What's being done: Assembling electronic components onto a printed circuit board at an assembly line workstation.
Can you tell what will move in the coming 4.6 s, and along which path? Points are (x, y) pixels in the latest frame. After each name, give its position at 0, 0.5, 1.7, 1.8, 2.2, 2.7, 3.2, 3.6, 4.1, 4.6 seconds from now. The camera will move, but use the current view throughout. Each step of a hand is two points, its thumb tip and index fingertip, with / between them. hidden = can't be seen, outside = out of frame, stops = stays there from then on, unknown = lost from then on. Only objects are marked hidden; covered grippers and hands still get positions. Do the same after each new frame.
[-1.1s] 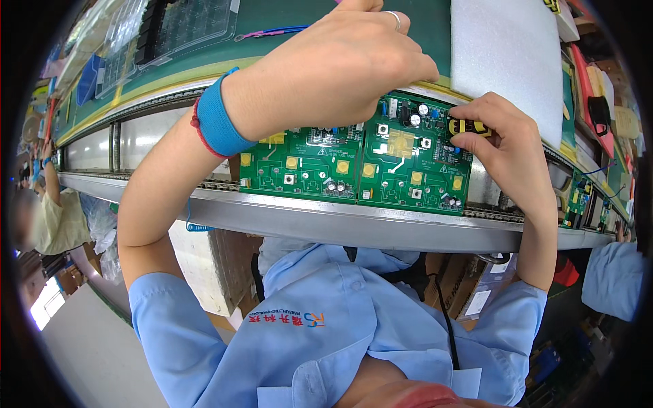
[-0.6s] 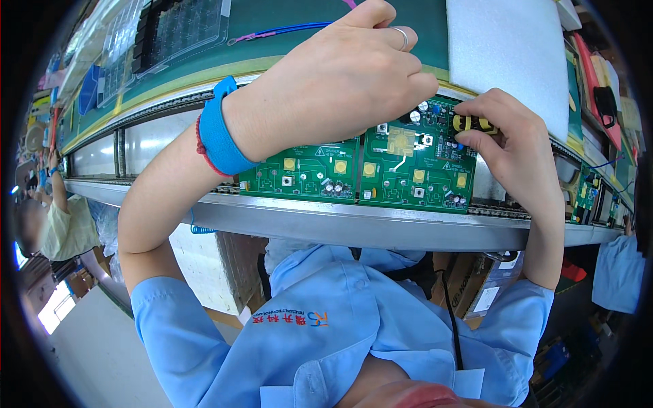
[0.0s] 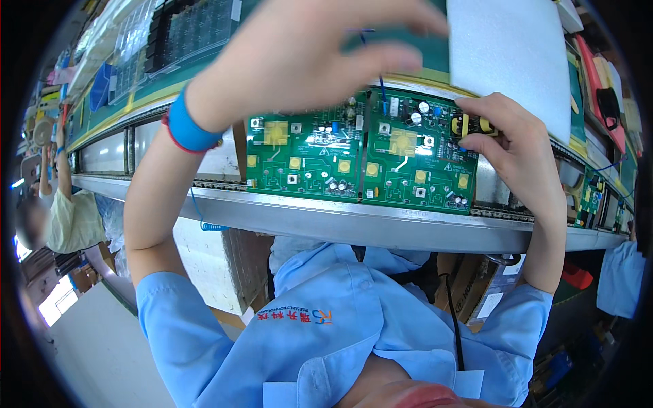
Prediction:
blue wire with ring terminal: (313, 32) (335, 30) hidden hidden (235, 35) (213, 72) (221, 64) stops
yellow and black transformer: (487, 125) (449, 114) (337, 104) (340, 103) (342, 105) (333, 106) stops
black relay: hidden hidden hidden hidden hidden hidden hidden outside (419, 168) (400, 188)
left hand: (418, 59)/(444, 33) (320, 33)/(306, 29) (245, 84)/(242, 87) (247, 88)/(245, 88) (255, 85)/(252, 86) (194, 39)/(188, 31) (165, 22)/(156, 7) (186, 22)/outside outside (179, 7)/outside
right hand: (469, 138)/(467, 114) (456, 130)/(426, 110) (354, 114)/(326, 82) (356, 115)/(331, 84) (359, 116)/(333, 88) (310, 87)/(280, 50) outside outside (417, 199)/(408, 135) (414, 208)/(403, 158)

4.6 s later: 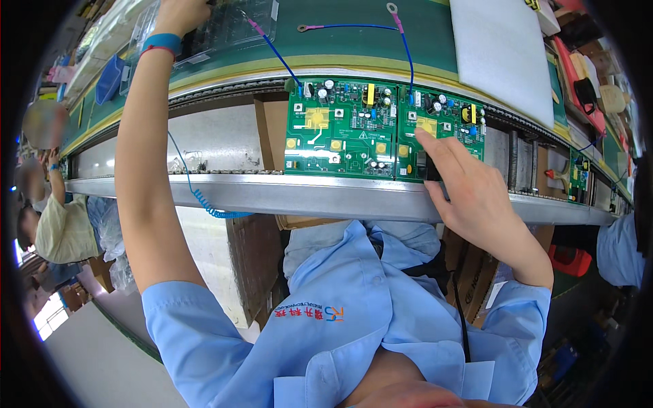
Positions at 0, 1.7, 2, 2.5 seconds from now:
black relay: hidden (305, 157) (294, 129) (314, 153)
left hand: (202, 3)/outside (326, 195)/(341, 125) (300, 145)/(308, 100) (303, 174)/(324, 129)
right hand: (434, 184)/(423, 138) (468, 189)/(461, 153) (467, 187)/(460, 148) (476, 103)/(470, 71)

